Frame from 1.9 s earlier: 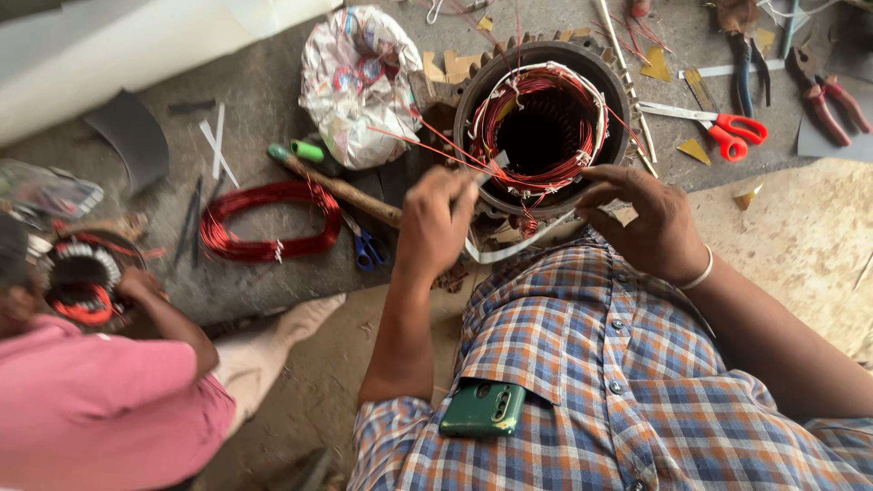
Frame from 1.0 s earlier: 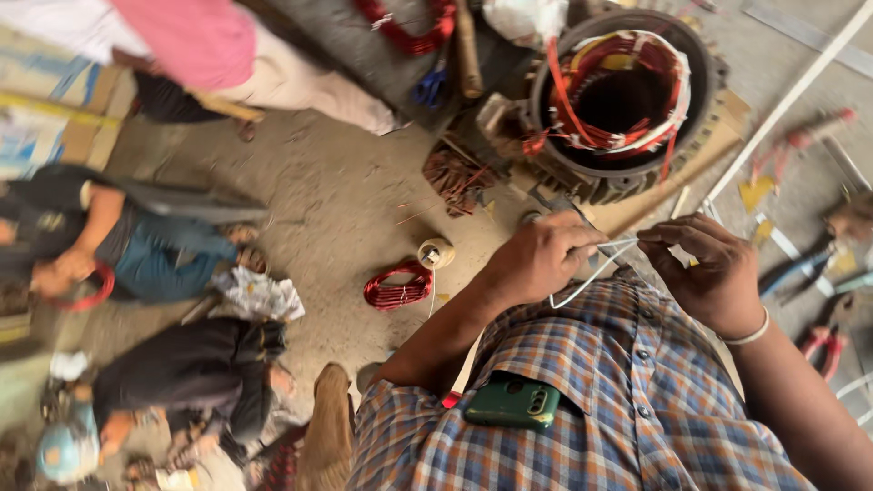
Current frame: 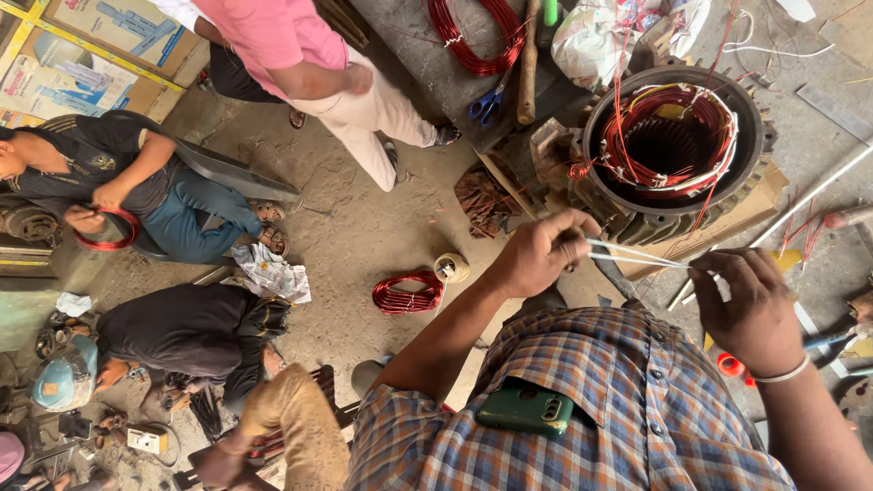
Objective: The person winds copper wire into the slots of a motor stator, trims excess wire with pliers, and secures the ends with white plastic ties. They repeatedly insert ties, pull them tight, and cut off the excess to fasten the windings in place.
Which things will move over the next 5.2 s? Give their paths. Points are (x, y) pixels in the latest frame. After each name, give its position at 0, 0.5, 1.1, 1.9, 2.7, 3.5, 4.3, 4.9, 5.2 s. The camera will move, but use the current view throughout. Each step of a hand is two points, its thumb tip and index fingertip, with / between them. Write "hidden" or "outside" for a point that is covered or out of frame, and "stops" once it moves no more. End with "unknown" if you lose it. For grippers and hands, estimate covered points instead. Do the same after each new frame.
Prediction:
red-handled scissors: (730, 364) (730, 364) hidden hidden (746, 332) (781, 339) (788, 354) (849, 351) outside
white insulating sleeve: (634, 256) (628, 246) (627, 248) (633, 259) (589, 214) (710, 211) (845, 211) (840, 300) (727, 280)
left hand: (592, 247)/(598, 231) (585, 231)/(587, 220) (584, 228)/(587, 221) (614, 239)/(621, 238) (584, 221)/(590, 206) (699, 224)/(709, 205) (834, 227)/(840, 214) (824, 306)/(836, 294) (765, 268)/(777, 264)
right hand: (693, 270)/(702, 267) (673, 271)/(681, 266) (662, 276)/(662, 270) (670, 280)/(655, 282) (726, 335)/(755, 339) (778, 366)/(763, 346) (827, 424)/(755, 383) outside/(775, 374) outside/(842, 467)

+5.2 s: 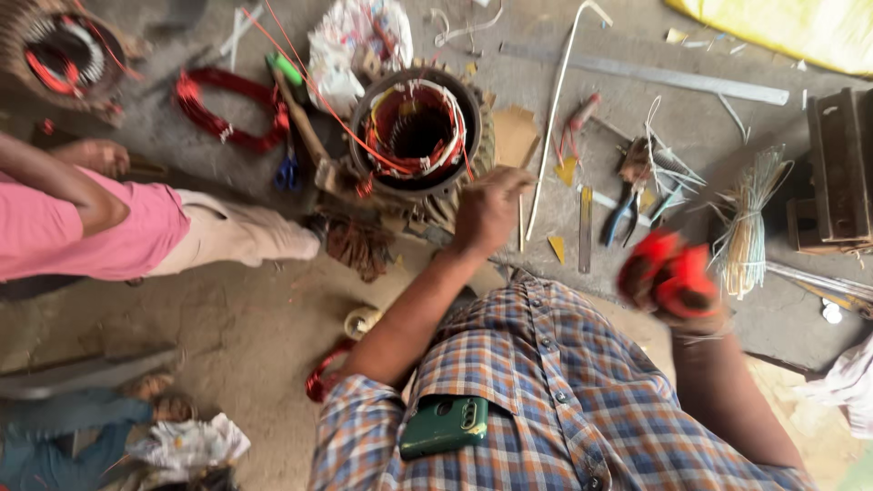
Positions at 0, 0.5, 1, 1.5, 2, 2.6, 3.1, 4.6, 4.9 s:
red-handled scissors: (662, 266) (602, 235) stops
white insulating sleeve: (511, 209) (437, 241) (403, 205) (294, 162) (234, 133) (194, 135) (196, 122) (374, 161) (407, 184)
left hand: (525, 186)/(530, 178) (443, 255)/(443, 244) (416, 226)/(418, 216) (309, 192)/(312, 181) (263, 161)/(270, 153) (242, 147)/(242, 133) (246, 135)/(250, 123) (396, 171)/(396, 163) (419, 183)/(421, 177)
right hand: (697, 282)/(648, 293) (594, 254)/(610, 249) (563, 195)/(568, 192) (338, 156)/(320, 152) (277, 170)/(278, 166) (280, 160)/(276, 151) (270, 147)/(268, 140) (420, 185)/(412, 148) (519, 228)/(530, 217)

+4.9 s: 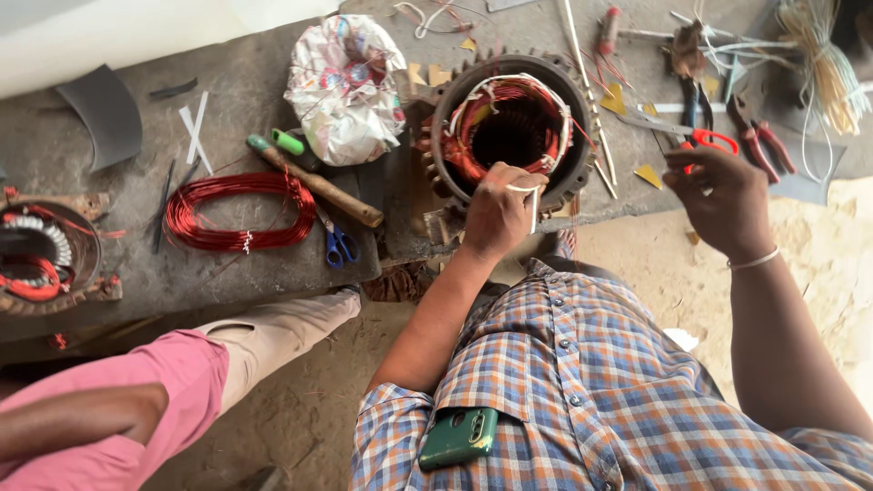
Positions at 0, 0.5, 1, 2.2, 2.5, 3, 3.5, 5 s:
white insulating sleeve: (527, 194) (521, 183) (510, 189) (288, 54) (265, 53) (267, 72) (270, 77) (339, 67)
copper lead wire: (436, 140) (436, 140) (436, 140) (374, 51) (367, 55) (370, 61) (372, 65) (427, 55)
left hand: (540, 186)/(541, 179) (539, 179)/(538, 174) (524, 184)/(522, 183) (348, 55)/(357, 41) (339, 58)/(344, 46) (341, 67)/(345, 53) (340, 70)/(344, 56) (398, 60)/(398, 48)
right hand: (667, 177)/(672, 161) (689, 201)/(689, 180) (661, 191)/(654, 173) (380, 56)/(377, 54) (375, 61)/(381, 60) (373, 65)/(379, 66) (373, 72)/(383, 71) (442, 73)/(428, 66)

